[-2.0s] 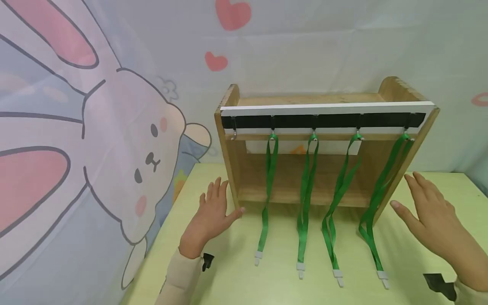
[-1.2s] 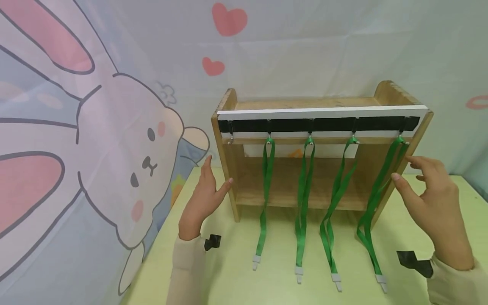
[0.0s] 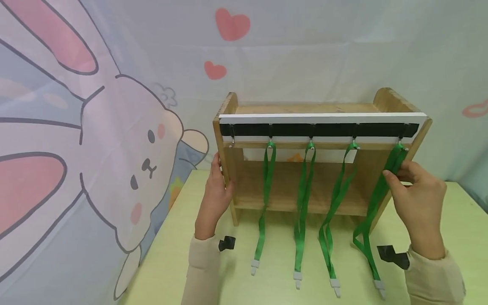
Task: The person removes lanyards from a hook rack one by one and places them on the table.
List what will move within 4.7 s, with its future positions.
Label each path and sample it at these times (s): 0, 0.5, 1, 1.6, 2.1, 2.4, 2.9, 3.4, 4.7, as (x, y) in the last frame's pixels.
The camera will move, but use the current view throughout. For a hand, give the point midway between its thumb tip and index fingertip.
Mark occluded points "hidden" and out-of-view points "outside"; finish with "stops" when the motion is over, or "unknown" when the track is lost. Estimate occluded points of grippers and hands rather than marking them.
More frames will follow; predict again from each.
green lanyard with white clip: (371, 208) (374, 206) (377, 214) (383, 223) (379, 238) (373, 243) (365, 257) (366, 260) (363, 260)
right hand: (378, 168) (382, 165) (387, 181) (384, 198) (372, 214) (363, 222) (354, 236) stops

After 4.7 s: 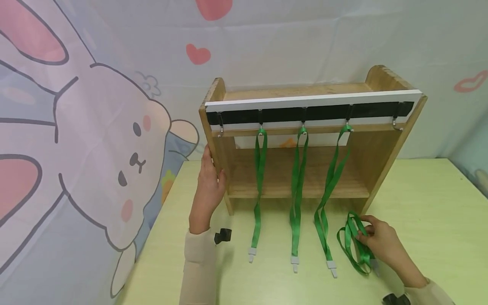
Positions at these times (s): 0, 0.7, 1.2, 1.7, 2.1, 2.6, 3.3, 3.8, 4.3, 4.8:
green lanyard with white clip: (357, 242) (358, 242) (360, 243) (364, 242) (367, 242) (370, 246) stops
right hand: (349, 222) (352, 224) (353, 226) (353, 224) (356, 218) (357, 206) (355, 180) (351, 171) (344, 158) (332, 155)

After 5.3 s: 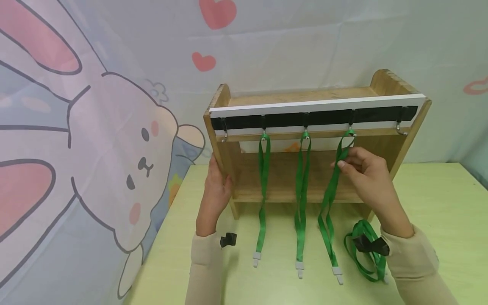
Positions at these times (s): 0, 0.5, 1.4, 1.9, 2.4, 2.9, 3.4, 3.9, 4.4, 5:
green lanyard with white clip: (329, 197) (333, 198) (333, 210) (337, 219) (336, 229) (334, 235) (329, 240) (325, 242) (325, 246) (324, 247)
right hand: (330, 161) (336, 162) (337, 183) (333, 195) (329, 204) (324, 210) (318, 210) (315, 221) (314, 226) (314, 228)

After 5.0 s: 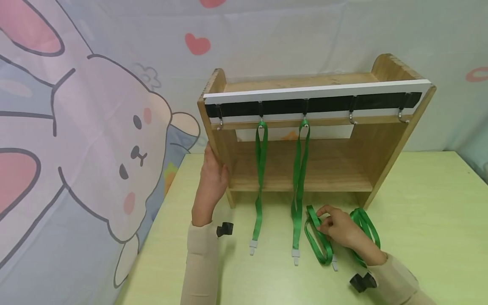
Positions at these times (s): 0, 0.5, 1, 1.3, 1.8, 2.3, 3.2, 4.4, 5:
right hand: (311, 217) (316, 219) (321, 223) (321, 222) (319, 212) (319, 192) (310, 169) (293, 150) (296, 148)

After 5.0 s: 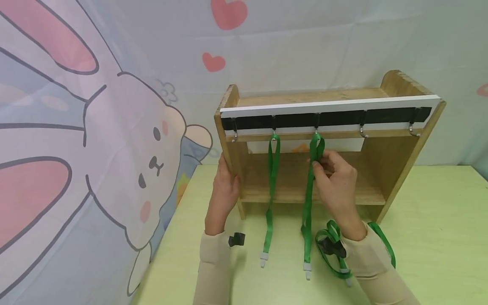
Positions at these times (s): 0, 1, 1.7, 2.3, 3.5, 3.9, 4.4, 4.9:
green lanyard with white clip: (309, 200) (309, 209) (302, 212) (301, 217) (296, 229) (296, 231) (299, 235) (298, 238)
right hand: (308, 159) (308, 174) (298, 184) (295, 194) (289, 212) (290, 215) (293, 216) (295, 223)

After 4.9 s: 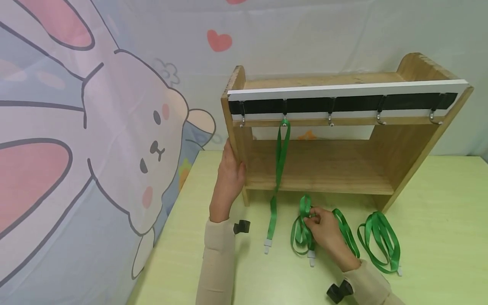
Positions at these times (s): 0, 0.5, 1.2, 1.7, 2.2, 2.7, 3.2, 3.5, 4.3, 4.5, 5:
green lanyard with white clip: (278, 185) (278, 185) (278, 185) (278, 185) (278, 185) (278, 185) (278, 185) (278, 185) (277, 185) (280, 184) (273, 194)
right hand: (299, 213) (300, 216) (306, 215) (305, 213) (299, 197) (298, 179) (292, 159) (286, 150) (277, 146) (277, 145) (270, 156)

